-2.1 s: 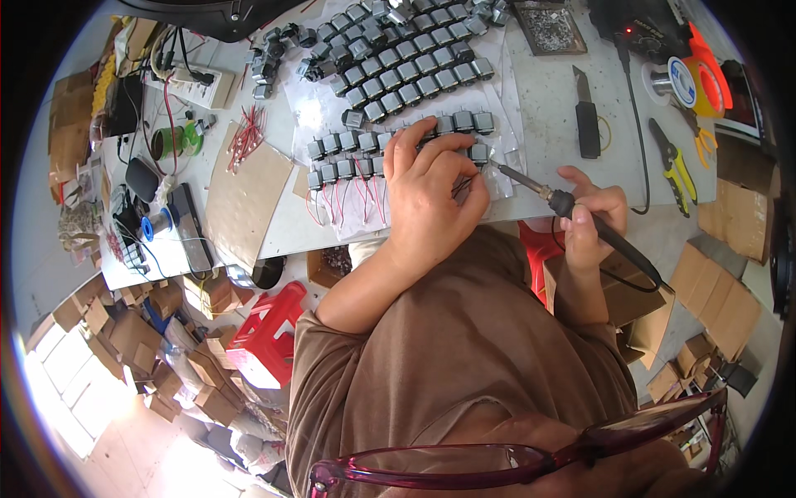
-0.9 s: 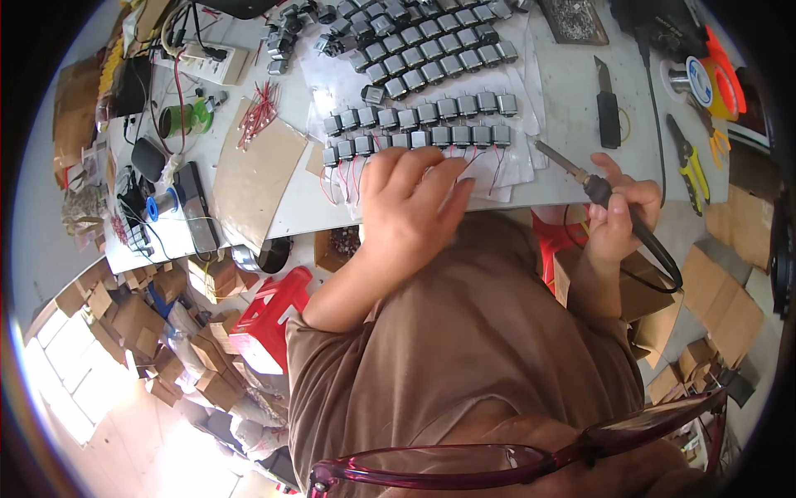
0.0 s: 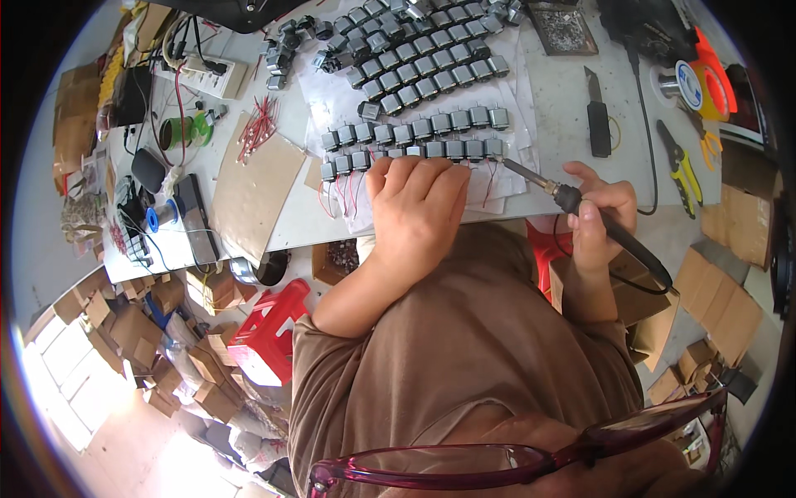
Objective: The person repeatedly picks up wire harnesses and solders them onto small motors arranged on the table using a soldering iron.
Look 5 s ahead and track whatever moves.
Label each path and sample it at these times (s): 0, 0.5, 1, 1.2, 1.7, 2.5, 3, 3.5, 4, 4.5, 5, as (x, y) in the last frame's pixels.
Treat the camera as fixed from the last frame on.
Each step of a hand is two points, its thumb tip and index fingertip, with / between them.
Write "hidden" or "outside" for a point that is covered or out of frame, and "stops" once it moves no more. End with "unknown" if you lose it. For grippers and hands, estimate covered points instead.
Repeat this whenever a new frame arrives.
black soldering iron: (573, 202) (570, 203) (561, 203) (555, 204) (553, 207) (576, 206) (563, 164) (538, 148) (551, 167) stops
left hand: (459, 180)/(463, 171) (463, 178)/(466, 169) (466, 176)/(466, 170) (467, 174)/(467, 170) (468, 172)/(468, 168) (473, 175)/(470, 166) (255, 151)/(253, 143) (348, 178)/(357, 163) (375, 193)/(387, 175) (372, 186)/(383, 165) (377, 199)/(383, 188)
right hand: (583, 201)/(593, 199) (580, 202)/(591, 202) (566, 203)/(580, 202) (562, 204)/(576, 203) (558, 209)/(574, 207) (589, 209)/(600, 207) (583, 166)/(585, 162) (560, 140)/(570, 140) (571, 162)/(582, 160) (572, 168)/(581, 165) (574, 168)/(583, 165)

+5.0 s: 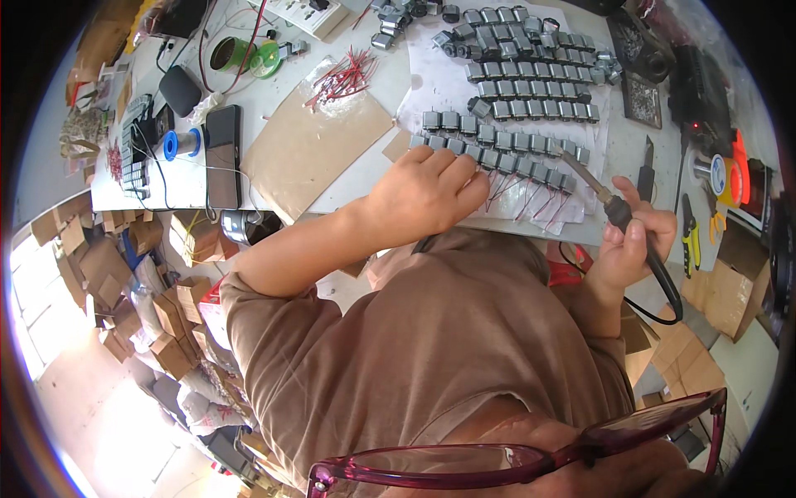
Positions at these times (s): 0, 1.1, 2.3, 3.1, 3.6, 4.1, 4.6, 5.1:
black soldering iron: (621, 215) (599, 184) (510, 158) (498, 160) (505, 162) (519, 164) stops
red and black wire harness: hidden (378, 128) (411, 159) (414, 159) (415, 159) (414, 158) (430, 162) (430, 162)
left hand: (454, 190)/(466, 182) (351, 127)/(345, 121) (413, 142)/(409, 139) (420, 144)/(410, 139) (419, 142)/(411, 137) (420, 143)/(411, 137) (431, 147)/(427, 140) (431, 145)/(427, 139)
right hand: (639, 218)/(642, 217) (620, 187)/(621, 183) (518, 157)/(527, 156) (502, 157)/(518, 158) (509, 161)/(526, 158) (527, 165)/(542, 162) (523, 168)/(537, 164) (519, 168)/(533, 164)

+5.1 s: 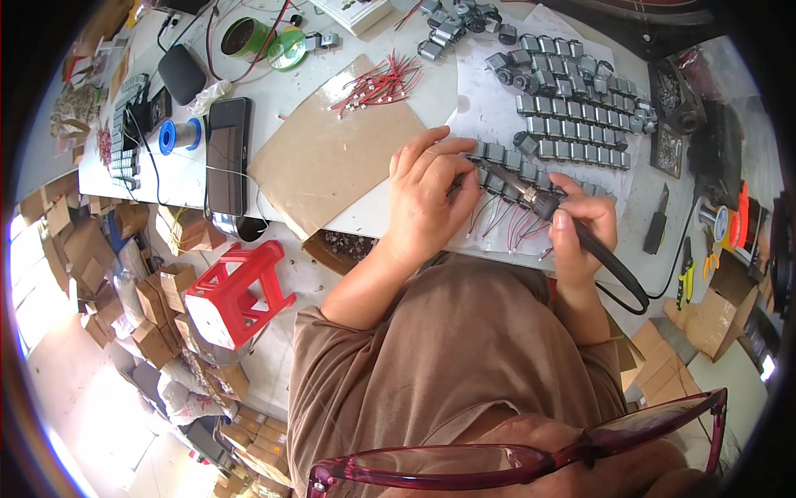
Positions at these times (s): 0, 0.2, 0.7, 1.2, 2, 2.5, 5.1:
black soldering iron: (551, 208) (551, 206) (558, 209) (573, 214) (583, 217) (576, 219) (566, 213)
red and black wire harness: (456, 184) (458, 183) (450, 189) (442, 194) stops
red and black wire harness: hidden hidden hidden hidden (394, 109) (441, 172) hidden
right hand: (556, 212)/(570, 210) (558, 209)/(570, 208) (563, 211)/(577, 210) (587, 217)/(596, 215) (599, 222)/(604, 221) (584, 223)/(595, 221) (572, 216)/(585, 216)

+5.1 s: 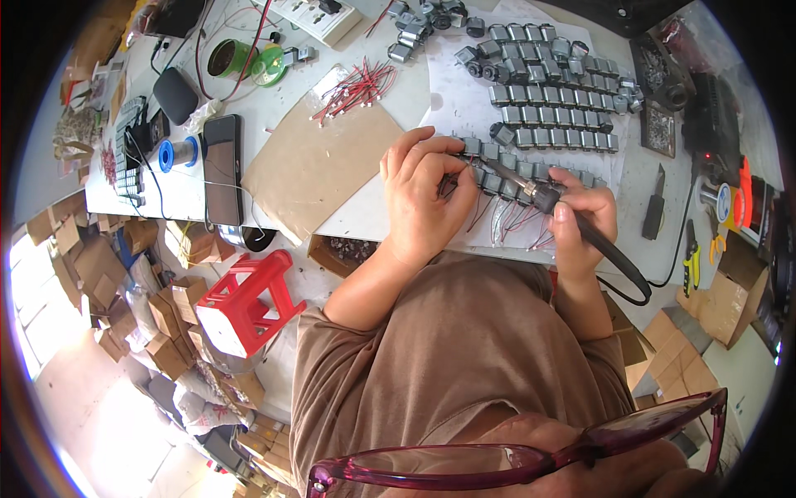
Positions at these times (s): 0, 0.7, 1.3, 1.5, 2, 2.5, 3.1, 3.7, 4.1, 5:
black soldering iron: (551, 202) (568, 195) (542, 186) (539, 185) (542, 186) (540, 186) (554, 189) (575, 188) (587, 189) (587, 190)
pile of red and black wire harnesses: (357, 88) (357, 88) (357, 88) (357, 88) (357, 88) (357, 88) (357, 88) (364, 86) (368, 119) (374, 119)
red and black wire harness: hidden (450, 186) (441, 182) (441, 182) (437, 184) (441, 183) (444, 183) (439, 201) stops
right hand: (558, 204)/(571, 203) (579, 194)/(589, 193) (546, 183)/(557, 185) (545, 181)/(556, 183) (547, 183)/(557, 183) (546, 182)/(556, 185) (560, 187)/(570, 189) (597, 187)/(599, 188) (604, 189)/(609, 190) (604, 192)/(610, 193)

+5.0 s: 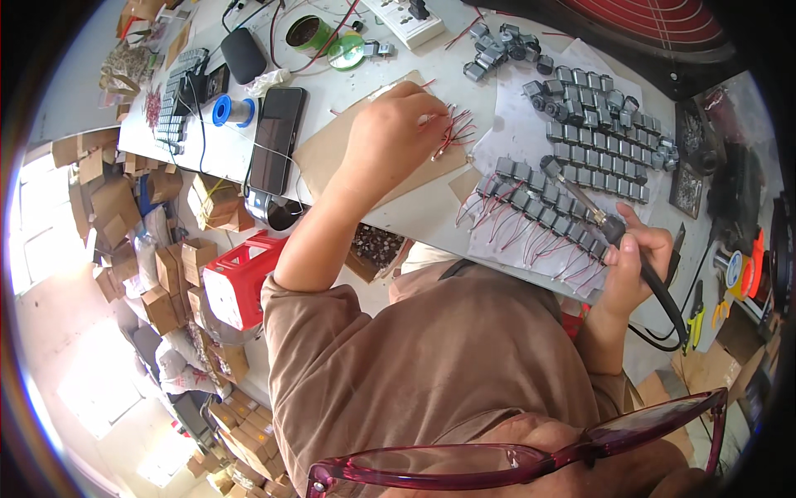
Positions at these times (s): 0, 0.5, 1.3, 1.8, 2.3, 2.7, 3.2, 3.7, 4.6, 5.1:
black soldering iron: (616, 232) (618, 236) (586, 237) (585, 236) (586, 237) (593, 239) stops
red and black wire harness: (433, 117) (450, 116) (494, 198) (498, 198) (499, 197) (501, 198) (511, 209) (513, 206) stops
left hand: (439, 118)/(441, 111) (468, 121)/(468, 113) (510, 191)/(510, 187) (512, 191)/(513, 187) (512, 191)/(512, 187) (513, 190)/(513, 186) (524, 201)/(526, 195) stops
right hand: (630, 236)/(635, 237) (634, 239)/(638, 242) (592, 239)/(602, 242) (590, 237)/(601, 241) (590, 238)/(601, 242) (600, 242)/(609, 243) stops

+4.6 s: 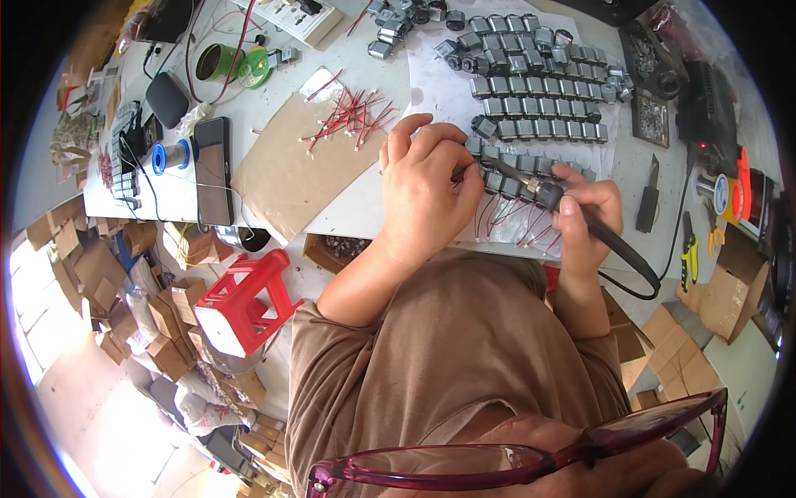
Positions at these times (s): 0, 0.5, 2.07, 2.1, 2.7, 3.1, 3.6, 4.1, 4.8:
black soldering iron: (553, 198) (555, 197) (554, 189) (549, 188) (533, 181) (522, 178) (539, 176) (527, 178) (532, 180)
red and black wire harness: (458, 177) (460, 176) (433, 171) (437, 172) (431, 169) (425, 173) (418, 178) hidden hidden
left hand: (467, 169)/(465, 164) (468, 168)/(466, 161) (437, 165)/(434, 152) (441, 166)/(438, 153) (437, 160)/(434, 154) (440, 159)/(438, 155) (432, 163)/(432, 156) (439, 159)/(436, 156) (439, 158)/(435, 155)
right hand: (563, 201)/(574, 198) (563, 198)/(574, 197) (565, 188)/(576, 188) (562, 186)/(572, 187) (539, 178)/(551, 177) (526, 175)/(540, 173) (544, 177)/(555, 173) (532, 175)/(545, 175) (537, 179)/(550, 178)

